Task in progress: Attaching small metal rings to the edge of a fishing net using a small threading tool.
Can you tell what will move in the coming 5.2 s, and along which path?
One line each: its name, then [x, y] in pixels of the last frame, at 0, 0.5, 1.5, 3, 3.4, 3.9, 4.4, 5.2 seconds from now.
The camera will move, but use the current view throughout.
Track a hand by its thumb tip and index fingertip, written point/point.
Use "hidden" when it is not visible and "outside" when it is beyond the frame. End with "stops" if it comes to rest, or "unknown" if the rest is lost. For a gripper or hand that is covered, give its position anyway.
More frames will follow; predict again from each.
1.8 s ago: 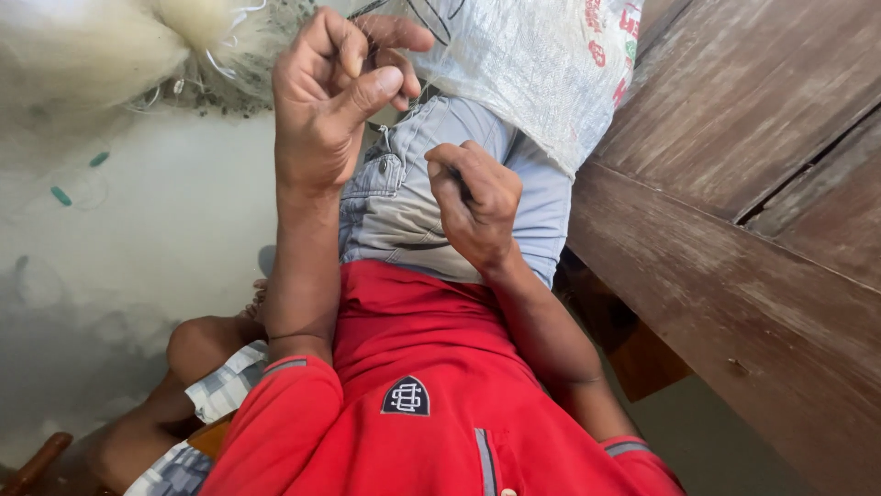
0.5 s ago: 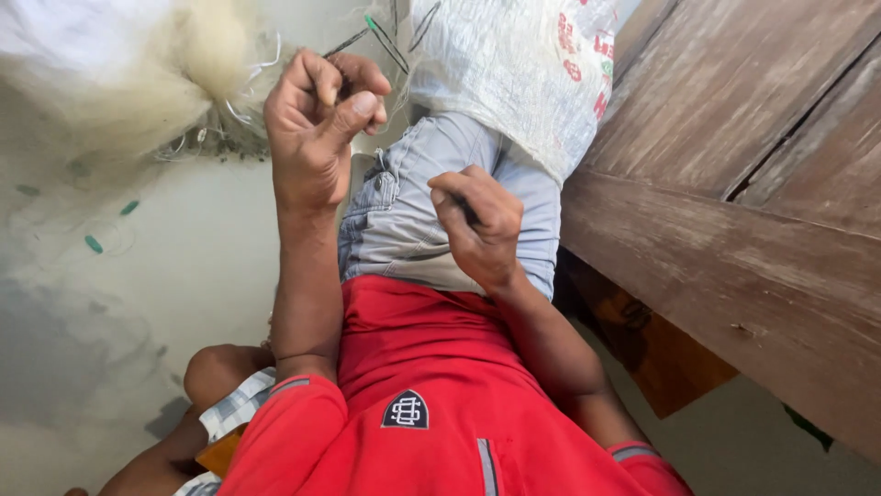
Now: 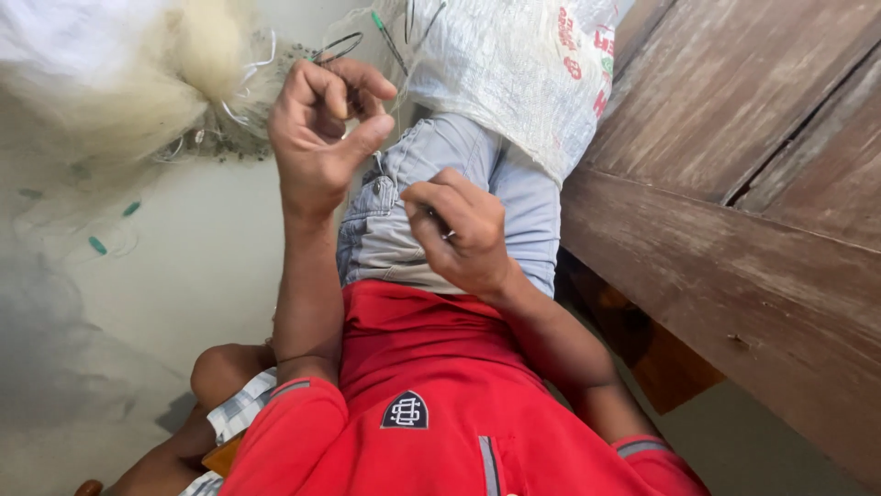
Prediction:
black netting needle: [440, 225] [442, 177] [446, 20] [468, 24] [452, 23] [455, 6] outside [504, 18]
bunch of dark rings on net edge: [337, 50] [340, 7] outside outside outside outside outside outside
left hand: [389, 116]/[337, 117] [370, 57]/[324, 78] [418, 24]/[361, 44] [410, 19]/[361, 48] [412, 15]/[361, 44] [435, 14]/[381, 44] [425, 24]/[385, 42] [382, 12]/[348, 33]
right hand: [413, 196]/[406, 196] [485, 58]/[478, 2] [460, 42]/outside [476, 21]/[482, 14] [467, 18]/[472, 13] [444, 17]/outside outside [462, 9]/outside

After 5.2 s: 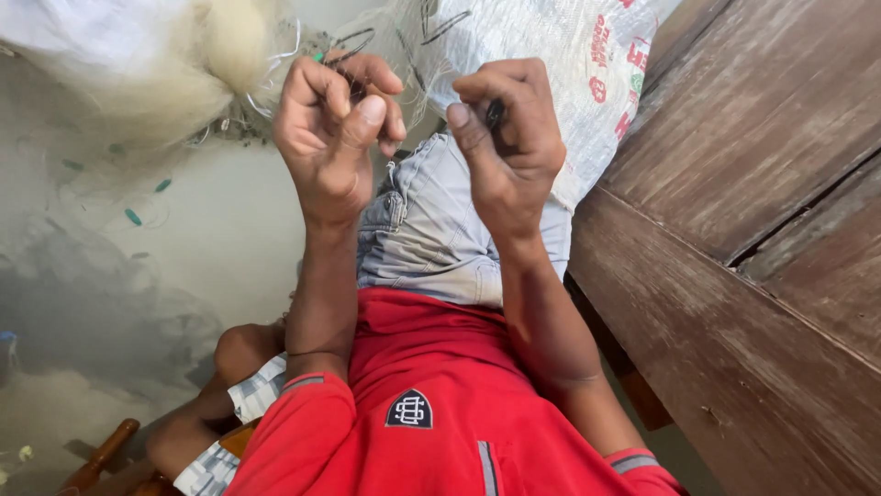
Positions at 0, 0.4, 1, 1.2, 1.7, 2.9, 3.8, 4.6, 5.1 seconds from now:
black netting needle: [494, 114] [453, 111] [460, 107] [463, 98] [469, 87] [507, 92] [534, 151] [506, 232] [555, 210]
bunch of dark rings on net edge: [347, 47] [353, 48] [370, 45] [371, 34] [377, 26] [372, 48] [376, 57] [361, 103] [374, 117]
left hand: [375, 103]/[343, 117] [390, 107]/[354, 119] [388, 104]/[348, 105] [385, 83]/[349, 90] [380, 77]/[347, 80] [370, 86]/[343, 94] [378, 96]/[350, 103] [369, 151]/[346, 159] [386, 168]/[355, 174]
right hand: [452, 107]/[459, 90] [410, 111]/[408, 105] [409, 90]/[410, 89] [413, 83]/[414, 83] [425, 73]/[428, 80] [489, 66]/[489, 72] [506, 122]/[503, 126] [479, 213]/[473, 220] [552, 215]/[544, 173]

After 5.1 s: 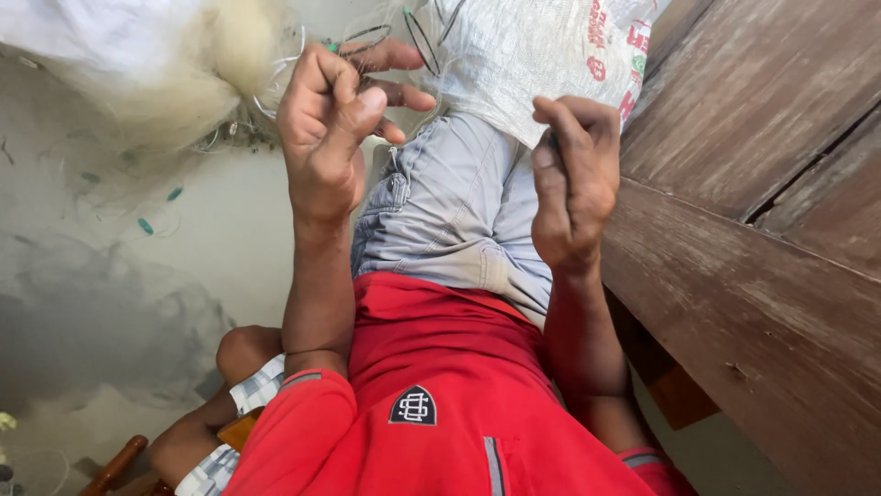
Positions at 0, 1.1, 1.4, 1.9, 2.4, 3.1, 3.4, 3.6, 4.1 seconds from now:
black netting needle: [551, 142] [503, 89] [511, 89] [507, 94] [506, 94] [512, 96] [509, 96] [504, 95] [466, 103]
dark ring with green bead: [421, 41] [437, 57] [433, 77] [438, 90] [434, 88] [435, 85] [439, 87] [436, 87] [425, 75]
bunch of dark rings on net edge: [361, 41] [369, 12] [368, 16] [372, 18] [373, 24] [378, 20] [377, 24] [375, 23] [366, 22]
left hand: [374, 95]/[345, 107] [381, 61]/[351, 71] [382, 61]/[355, 73] [391, 70]/[360, 81] [391, 72]/[359, 81] [406, 66]/[367, 76] stops
right hand: [547, 147]/[537, 103] [461, 80]/[470, 44] [472, 77]/[488, 43] [474, 81]/[469, 68] [468, 87]/[465, 74] [476, 88]/[471, 76] [475, 87]/[472, 71] [472, 83]/[468, 69] [426, 80]/[417, 75]

